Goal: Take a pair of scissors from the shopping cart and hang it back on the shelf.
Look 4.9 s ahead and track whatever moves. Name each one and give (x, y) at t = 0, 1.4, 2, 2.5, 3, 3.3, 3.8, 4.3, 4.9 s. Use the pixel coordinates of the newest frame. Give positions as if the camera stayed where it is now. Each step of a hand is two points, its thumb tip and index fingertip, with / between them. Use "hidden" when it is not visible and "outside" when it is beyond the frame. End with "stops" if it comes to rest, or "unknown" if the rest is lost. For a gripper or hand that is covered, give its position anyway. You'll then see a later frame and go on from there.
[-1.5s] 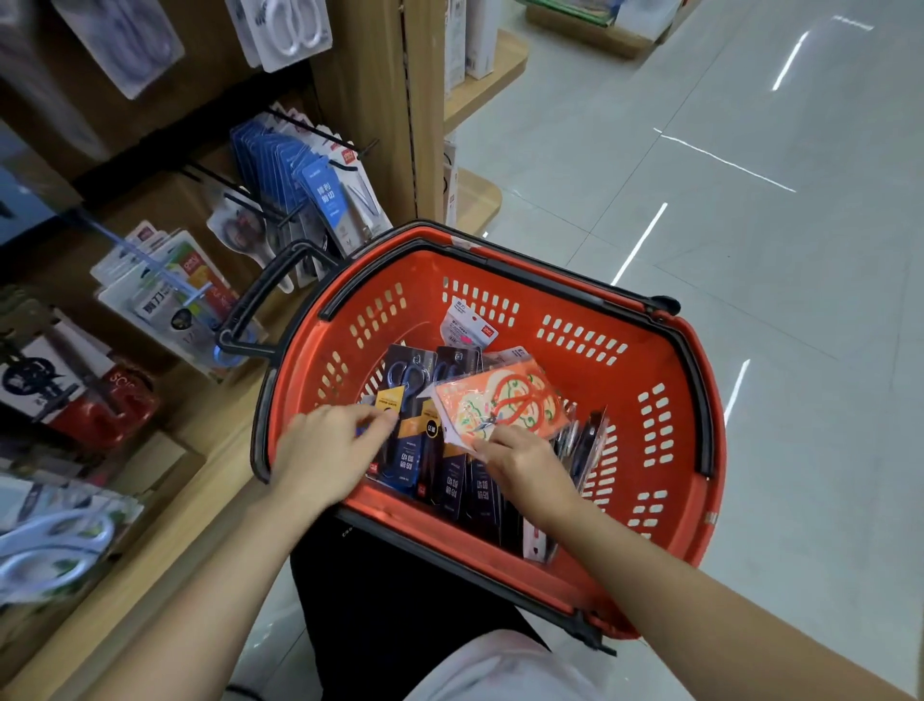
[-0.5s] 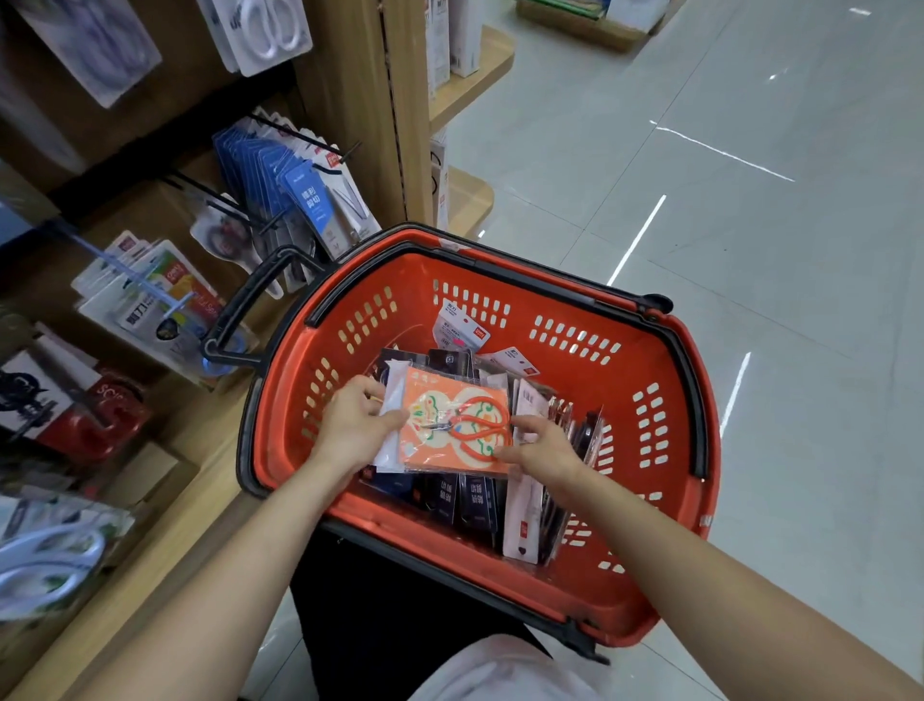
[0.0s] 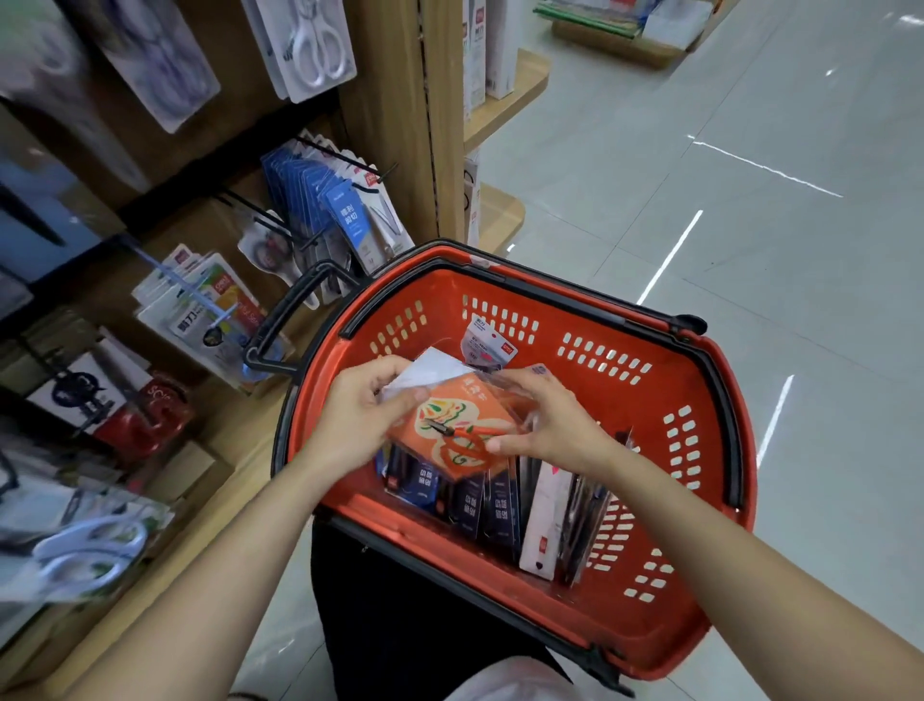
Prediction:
orange pack of red scissors: (455, 419) (39, 20) outside outside outside outside outside outside outside
orange pack of red scissors: (430, 379) outside hidden hidden outside hidden hidden hidden hidden
right hand: (481, 445)/(493, 375) outside unknown

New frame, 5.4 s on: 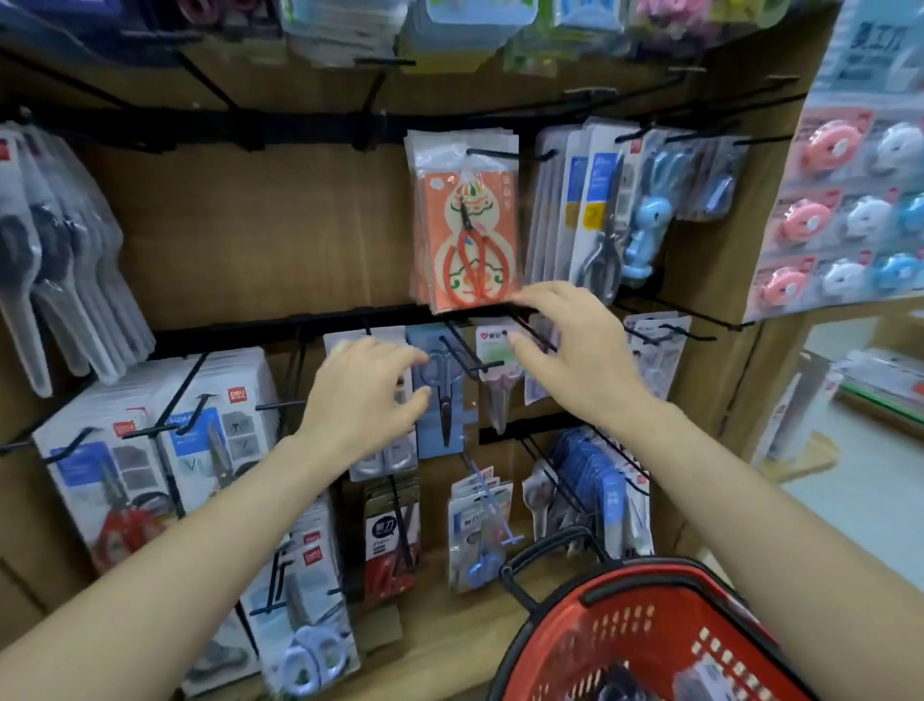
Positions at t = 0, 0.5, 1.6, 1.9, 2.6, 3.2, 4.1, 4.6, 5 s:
dark pack of blue scissors: hidden hidden hidden outside outside outside outside (685, 606) (803, 657)
left hand: (426, 382)/(421, 362) (553, 693)/(553, 673) outside/(745, 668) outside outside outside/(693, 673) outside/(729, 698) (699, 607)/(683, 610) (693, 604)/(710, 604)
right hand: (514, 331)/(515, 296) (673, 677)/(669, 665) outside outside outside outside outside outside outside

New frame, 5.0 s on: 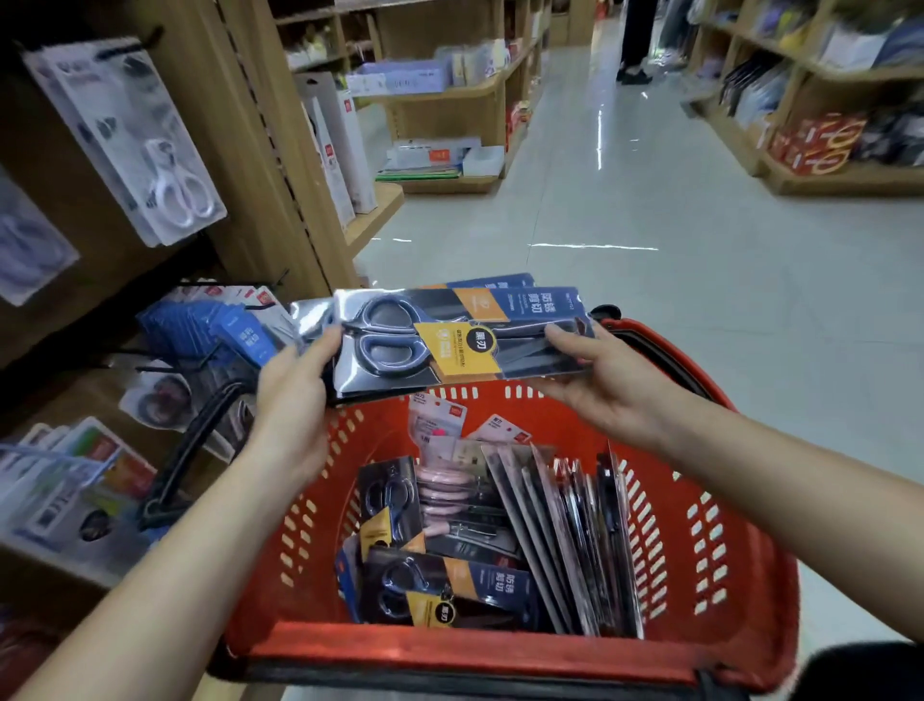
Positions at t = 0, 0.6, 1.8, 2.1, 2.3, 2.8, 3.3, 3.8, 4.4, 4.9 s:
dark pack of blue scissors: (462, 337) (492, 389) (187, 174) (53, 148) (48, 230) (144, 473) (30, 283) outside hidden hidden
dark pack of blue scissors: (433, 293) hidden (4, 194) outside outside (4, 447) outside hidden hidden hidden
left hand: (341, 331)/(356, 321) (427, 377)/(397, 334) (27, 177)/(11, 137) outside outside (34, 430)/(38, 435) outside unknown
right hand: (543, 337)/(537, 318) (556, 344)/(558, 303) (119, 211)/(194, 180) outside/(71, 160) outside/(57, 244) (91, 491)/(103, 466) outside/(43, 302) outside unknown

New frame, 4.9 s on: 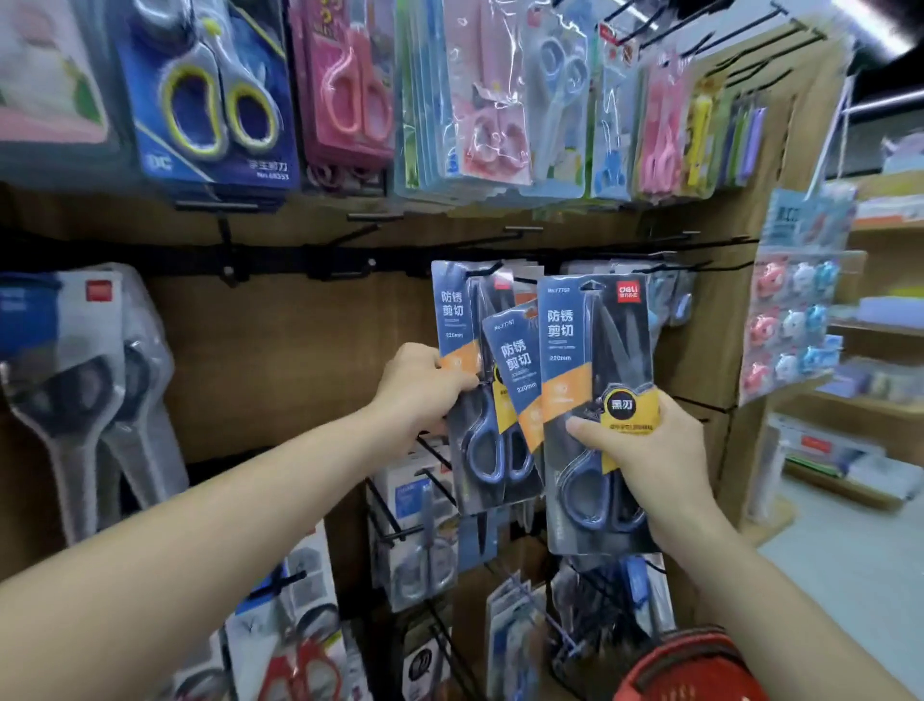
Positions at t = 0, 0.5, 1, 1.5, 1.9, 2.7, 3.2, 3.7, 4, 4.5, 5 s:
dark pack of blue scissors: (598, 412) (618, 397) (579, 383) (587, 394) (587, 388) (566, 398) (536, 378) (509, 382) (507, 385) (488, 370) (463, 356)
dark pack of blue scissors: (520, 383) (530, 373) (507, 359) (517, 376) (501, 378) (473, 382) (444, 358) (423, 363) (398, 300) (398, 300) hidden
dark pack of blue scissors: (479, 387) (463, 371) (432, 363) (432, 359) (419, 343) (419, 343) hidden hidden hidden hidden hidden
left hand: (472, 377)/(461, 385) (447, 365)/(449, 366) (435, 347)/(416, 347) (418, 372)/(418, 363) (449, 311)/(462, 323) (447, 292)/(433, 323) (437, 299)/(430, 304) (418, 313)/(405, 315) (471, 340)/(465, 325) (448, 329)/(445, 320) (436, 365)/(407, 297)
right hand: (568, 423)/(607, 424) (581, 407)/(618, 404) (546, 397)/(573, 392) (552, 407)/(581, 402) (553, 404)/(584, 402) (539, 414)/(575, 414) (513, 398)/(549, 383) (510, 386)/(548, 332) (505, 402)/(538, 344) (475, 441)/(506, 359) (464, 418)/(482, 347)

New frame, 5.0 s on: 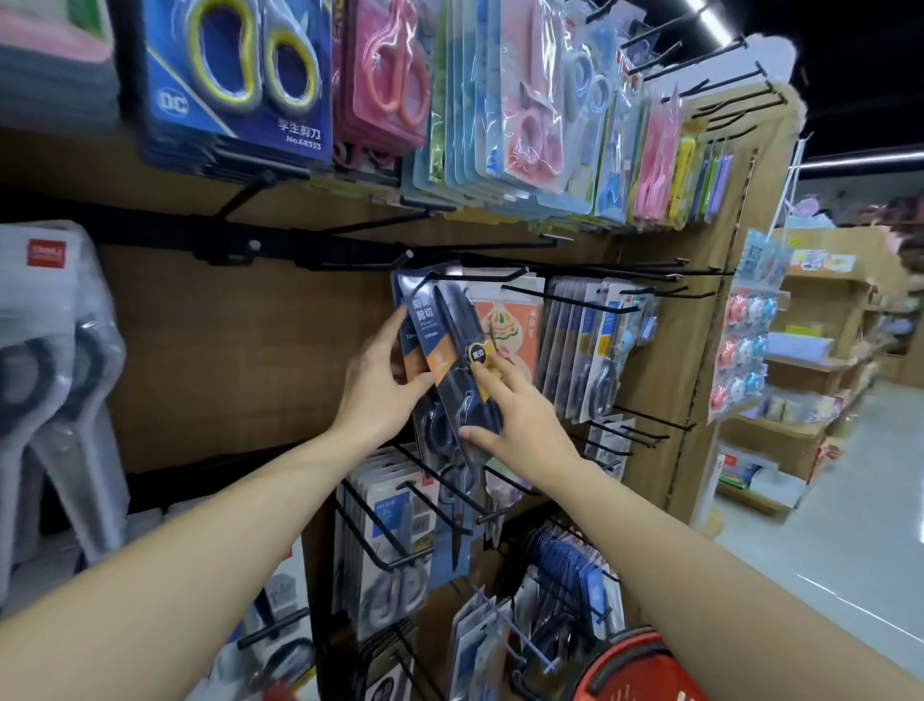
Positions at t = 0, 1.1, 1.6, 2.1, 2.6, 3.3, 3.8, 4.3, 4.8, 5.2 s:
dark pack of blue scissors: (456, 364) (465, 404) hidden hidden hidden hidden hidden hidden hidden hidden
red shopping basket: (635, 672) (635, 672) outside outside outside outside outside outside stops
left hand: (433, 372)/(407, 297) outside outside outside outside outside outside outside outside outside
right hand: (457, 429)/(477, 356) outside outside outside outside outside outside outside outside outside

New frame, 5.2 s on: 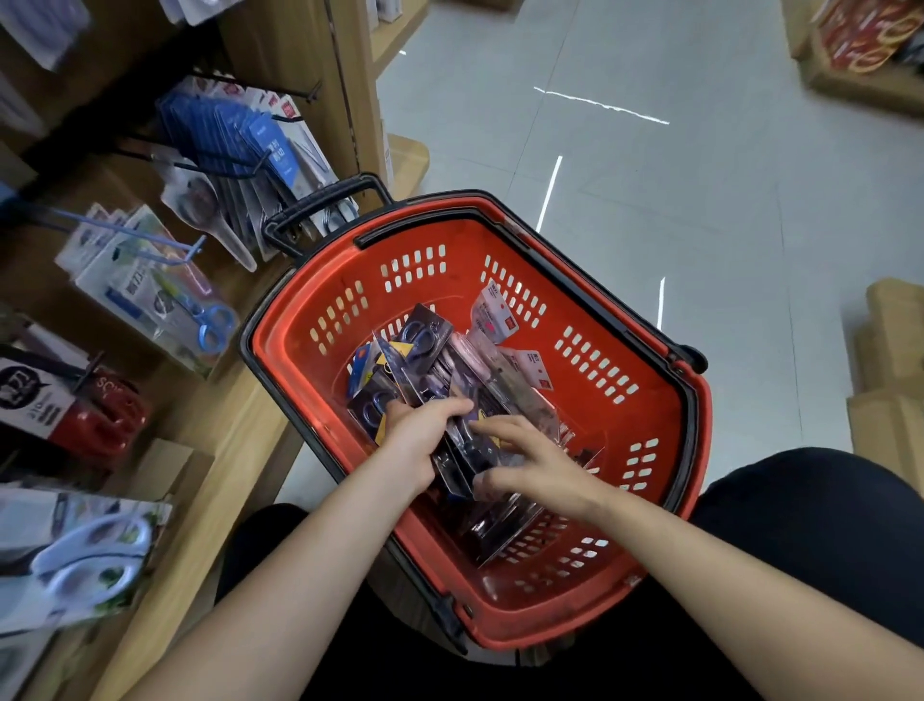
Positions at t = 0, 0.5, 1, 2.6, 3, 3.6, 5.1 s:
pair of dark blue-scissors packs: (422, 408) (419, 366) (440, 382) (443, 383) (469, 416) (436, 415) hidden
dark pack of blue scissors: (462, 451) (480, 407) (485, 407) (482, 398) (493, 408) (509, 390) outside
left hand: (485, 414)/(439, 402) (457, 434)/(431, 380) (471, 420)/(454, 376) (451, 373)/(459, 351) (472, 362)/(474, 361) (444, 419)/(460, 396) unknown
right hand: (471, 483)/(461, 431) (476, 403)/(481, 427) (483, 414)/(506, 359) (499, 376)/(475, 384) (500, 374)/(466, 384) (517, 371)/(482, 388) unknown

